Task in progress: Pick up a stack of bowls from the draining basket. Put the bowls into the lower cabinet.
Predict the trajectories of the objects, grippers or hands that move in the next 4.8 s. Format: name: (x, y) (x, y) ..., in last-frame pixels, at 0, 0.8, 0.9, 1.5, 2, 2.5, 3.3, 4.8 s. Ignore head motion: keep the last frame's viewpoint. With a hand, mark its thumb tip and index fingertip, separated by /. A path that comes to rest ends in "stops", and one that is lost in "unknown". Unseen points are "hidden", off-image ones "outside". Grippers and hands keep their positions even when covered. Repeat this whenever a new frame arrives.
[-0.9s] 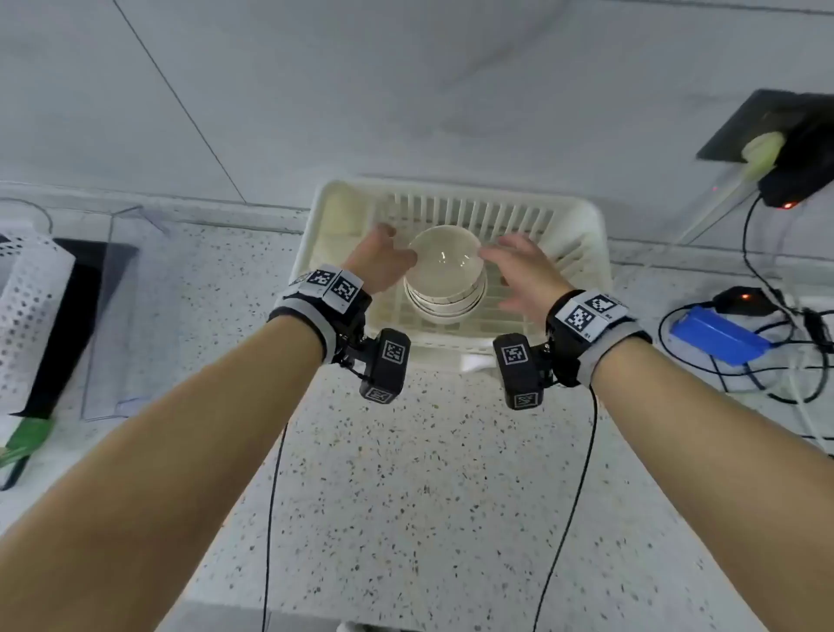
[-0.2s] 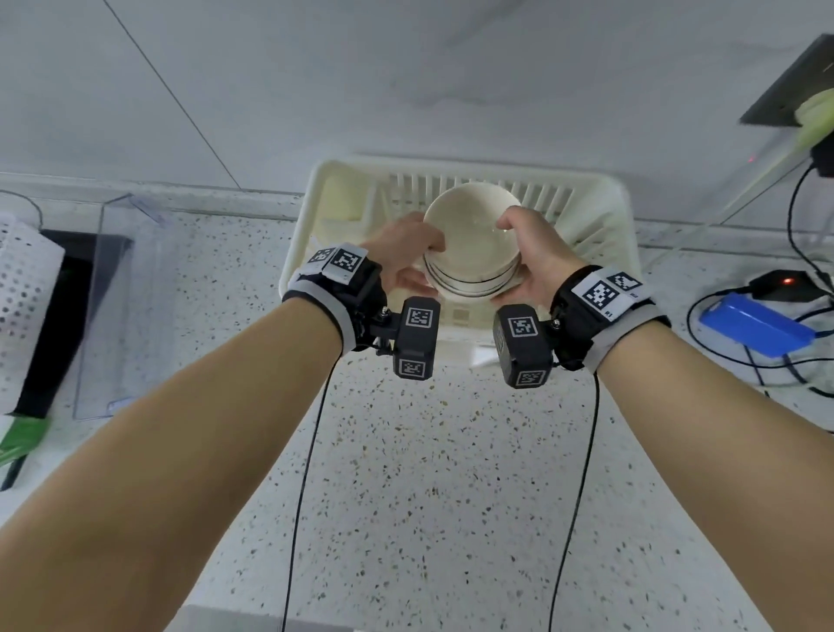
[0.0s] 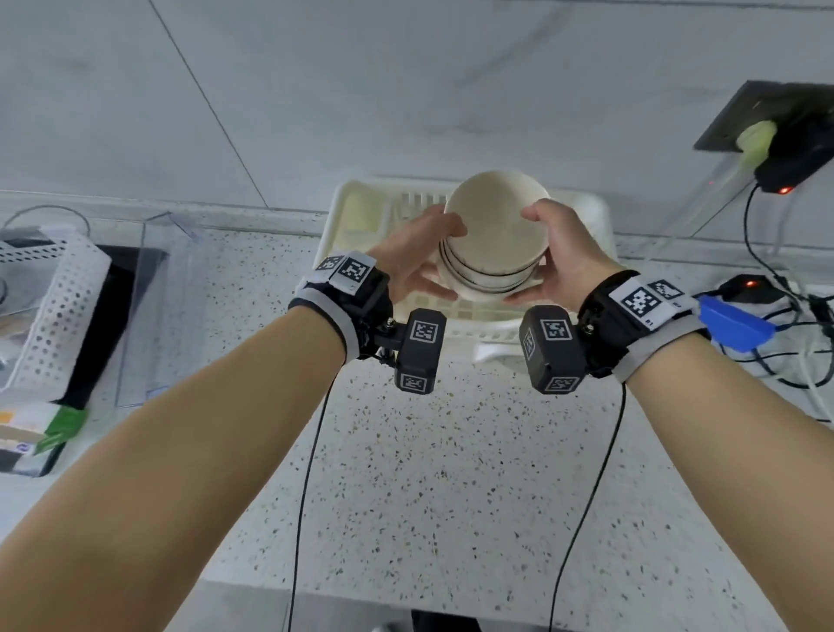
stack of white bowls: (494, 235) outside outside outside outside (466, 514) (465, 496) (468, 502)
left hand: (461, 240)/(459, 222) outside/(377, 581) outside outside outside/(458, 608) (447, 515)/(450, 518) (441, 496)/(433, 468) (466, 523)/(456, 477)
right hand: (520, 216)/(518, 221) outside/(493, 585) outside outside outside/(505, 614) (483, 511)/(481, 486) (474, 503)/(495, 468) (464, 519)/(488, 478)

